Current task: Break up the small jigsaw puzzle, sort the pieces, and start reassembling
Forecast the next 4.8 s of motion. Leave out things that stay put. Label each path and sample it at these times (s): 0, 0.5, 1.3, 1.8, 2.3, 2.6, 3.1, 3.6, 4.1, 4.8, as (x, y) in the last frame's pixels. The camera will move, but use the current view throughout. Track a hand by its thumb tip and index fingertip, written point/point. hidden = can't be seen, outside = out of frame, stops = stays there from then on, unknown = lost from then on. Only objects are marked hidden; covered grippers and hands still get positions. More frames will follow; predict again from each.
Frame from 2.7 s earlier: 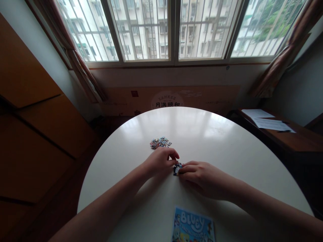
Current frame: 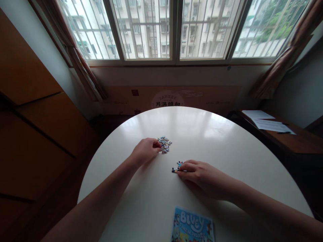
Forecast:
left hand: (160, 150)/(161, 150) (169, 158)/(170, 155) (171, 170)/(173, 170) (171, 169)/(174, 170) (175, 174)/(176, 172) (164, 163)/(165, 162) (168, 157)/(169, 155) (174, 167)/(174, 165) (168, 155)/(170, 156) (172, 161)/(172, 159)
right hand: (185, 182)/(177, 179) (186, 180)/(177, 181) (186, 181)/(178, 180) (187, 180)/(177, 179) (187, 181)/(178, 181) (187, 181)/(178, 180) (186, 181)/(173, 176) (187, 179)/(175, 176) (186, 179)/(175, 175) (188, 181)/(176, 172)

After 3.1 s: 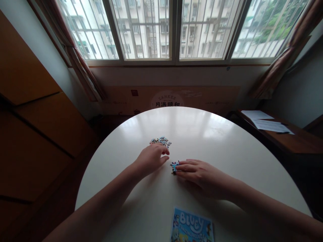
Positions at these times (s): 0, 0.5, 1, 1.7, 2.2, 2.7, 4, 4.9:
left hand: (168, 157)/(168, 155) (174, 167)/(174, 165) (168, 155)/(170, 156) (172, 161)/(172, 159) (173, 168)/(173, 167) (173, 169)/(173, 167) (172, 164)/(176, 163) (164, 154)/(164, 154)

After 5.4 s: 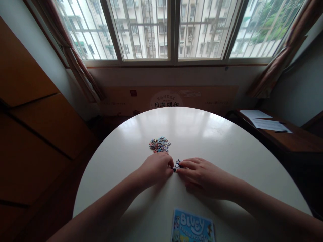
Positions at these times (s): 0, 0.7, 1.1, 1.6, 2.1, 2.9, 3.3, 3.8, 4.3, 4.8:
left hand: (170, 170)/(173, 170) (170, 170)/(172, 170) (168, 162)/(169, 162) (158, 151)/(160, 151) (173, 162)/(175, 161) (172, 161)/(173, 160) (174, 161)/(174, 161) (172, 163)/(178, 162) (173, 164)/(178, 164) (176, 164)/(178, 164)
right hand: (187, 185)/(177, 175) (187, 185)/(176, 174) (187, 184)/(176, 174) (187, 183)/(174, 171) (187, 166)/(181, 166) (181, 156)/(179, 157) (180, 162)/(179, 162) (182, 162)/(180, 163) stops

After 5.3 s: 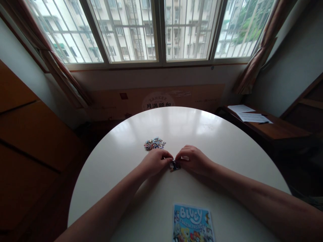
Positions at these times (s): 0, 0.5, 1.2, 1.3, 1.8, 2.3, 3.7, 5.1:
left hand: (171, 160)/(174, 161) (171, 159)/(173, 160) (171, 158)/(172, 160) (171, 158)/(173, 160) (171, 160)/(172, 161) (169, 160)/(172, 161) (169, 154)/(170, 155) (179, 164)/(179, 161)
right hand: (178, 161)/(176, 162) (179, 161)/(177, 162) (178, 162)/(175, 163) (178, 163)/(175, 163) (176, 167)/(174, 168) (177, 168)/(173, 170) (178, 167)/(171, 171) (184, 150)/(178, 149)

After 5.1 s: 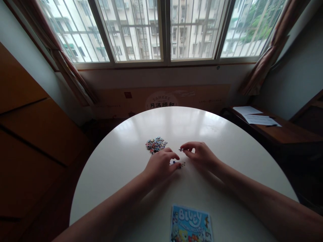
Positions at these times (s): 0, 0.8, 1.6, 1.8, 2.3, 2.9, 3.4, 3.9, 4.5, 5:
small assembled jigsaw section: (177, 164) (178, 167) (175, 166) (175, 166) (176, 163) (177, 163) (177, 163) (178, 163) (177, 156) hidden
left hand: (180, 164)/(180, 161) (180, 157)/(181, 159) (165, 152)/(170, 147) (168, 150)/(170, 150) (175, 168)/(175, 163) (174, 166)/(175, 163) (174, 164)/(175, 163) (171, 161)/(172, 162) (176, 157)/(172, 156) (165, 158)/(166, 158)
right hand: (185, 151)/(180, 150) (189, 153)/(179, 152) (190, 151)/(179, 151) (186, 163)/(177, 166) (180, 166)/(179, 167) (184, 166)/(181, 166) (184, 165)/(180, 166) (184, 164)/(181, 165) (178, 160)/(179, 163) (188, 153)/(190, 156)

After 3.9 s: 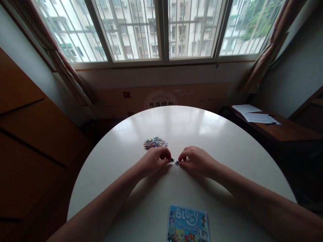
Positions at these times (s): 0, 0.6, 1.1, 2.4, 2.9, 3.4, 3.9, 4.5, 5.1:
small assembled jigsaw section: (176, 163) (174, 156) hidden hidden hidden hidden hidden hidden hidden
pile of loose jigsaw pieces: (155, 143) (155, 143) (155, 143) (158, 148) (149, 147) (143, 151) (127, 149) (109, 145) (125, 143)
left hand: (169, 161)/(170, 161) (173, 156)/(169, 155) (162, 157)/(163, 158) (164, 151)/(162, 138) (169, 151)/(171, 147) (94, 131)/(105, 128) (81, 138)/(93, 135) (83, 138)/(95, 134) (139, 141)/(137, 136)
right hand: (182, 163)/(179, 164) (175, 159)/(176, 163) (185, 152)/(188, 155) (181, 154)/(175, 153) (187, 146)/(178, 138) (153, 163)/(155, 139) (135, 156)/(132, 144) (112, 151)/(112, 139) (170, 130)/(168, 127)

